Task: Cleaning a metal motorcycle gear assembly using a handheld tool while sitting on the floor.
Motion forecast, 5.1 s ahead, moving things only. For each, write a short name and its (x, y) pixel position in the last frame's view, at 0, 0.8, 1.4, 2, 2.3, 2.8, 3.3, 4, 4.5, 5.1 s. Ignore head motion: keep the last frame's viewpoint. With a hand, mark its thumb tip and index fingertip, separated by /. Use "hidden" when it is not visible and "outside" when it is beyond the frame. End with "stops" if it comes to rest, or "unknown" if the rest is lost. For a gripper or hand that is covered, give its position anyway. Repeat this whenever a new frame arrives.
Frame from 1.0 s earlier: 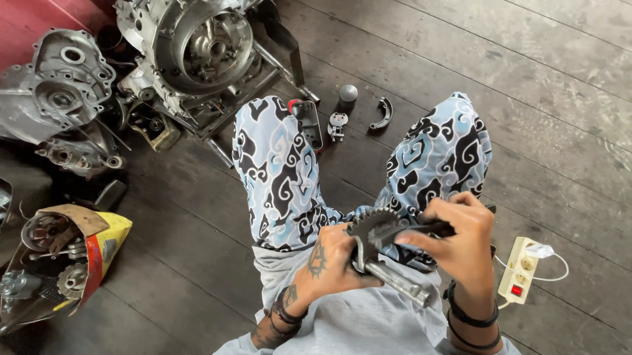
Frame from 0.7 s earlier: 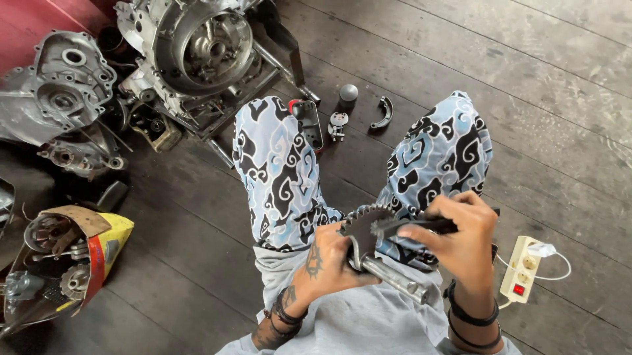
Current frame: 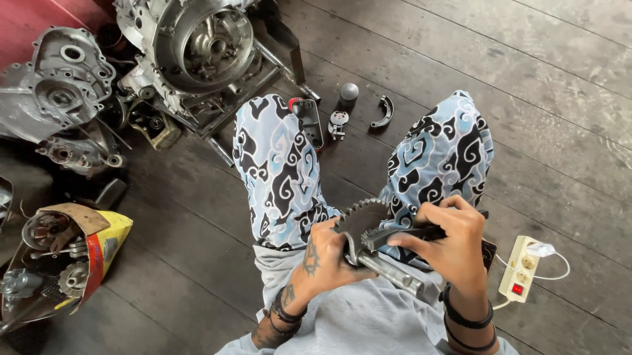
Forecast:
metal toothed gear with shaft: (365, 248) (368, 249) (372, 253) (370, 253) (374, 254) (366, 252) (361, 257) (361, 260) (361, 264) (365, 264)
black-handled cleaning brush: (419, 233) (422, 236) (415, 241) (429, 225) (407, 233) (440, 211) (444, 210) (440, 198) (439, 199) (431, 186)
left hand: (376, 268)/(379, 213) (380, 268)/(381, 216) (387, 269)/(386, 217) (381, 266)/(366, 249) (385, 266)/(381, 233) (377, 269)/(367, 245) (373, 271)/(358, 256) (369, 274)/(351, 238) (368, 277)/(351, 254) (370, 280)/(346, 264)
right hand: (386, 241)/(417, 229) (389, 243)/(421, 232) (380, 257)/(413, 239) (391, 229)/(427, 226) (378, 246)/(406, 232) (410, 222)/(440, 208) (412, 221)/(440, 206) (411, 216)/(436, 200) (409, 218)/(437, 203) (395, 207)/(426, 190)

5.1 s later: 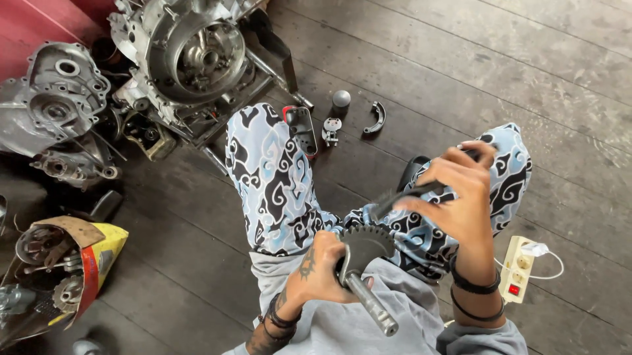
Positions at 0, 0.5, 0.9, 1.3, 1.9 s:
metal toothed gear with shaft: (361, 268) (365, 268) (365, 264) (366, 262) (368, 251)
black-handled cleaning brush: (423, 188) (403, 199) (409, 201) (409, 198) (408, 216)
left hand: (367, 284)/(342, 268) (371, 283)/(360, 263) (372, 281)/(356, 264) (374, 274)/(353, 262) (374, 256)/(371, 234)
right hand: (388, 210)/(419, 193) (374, 229)/(396, 209) (378, 232)/(403, 210) (381, 222)/(410, 204) (378, 230)/(405, 223)

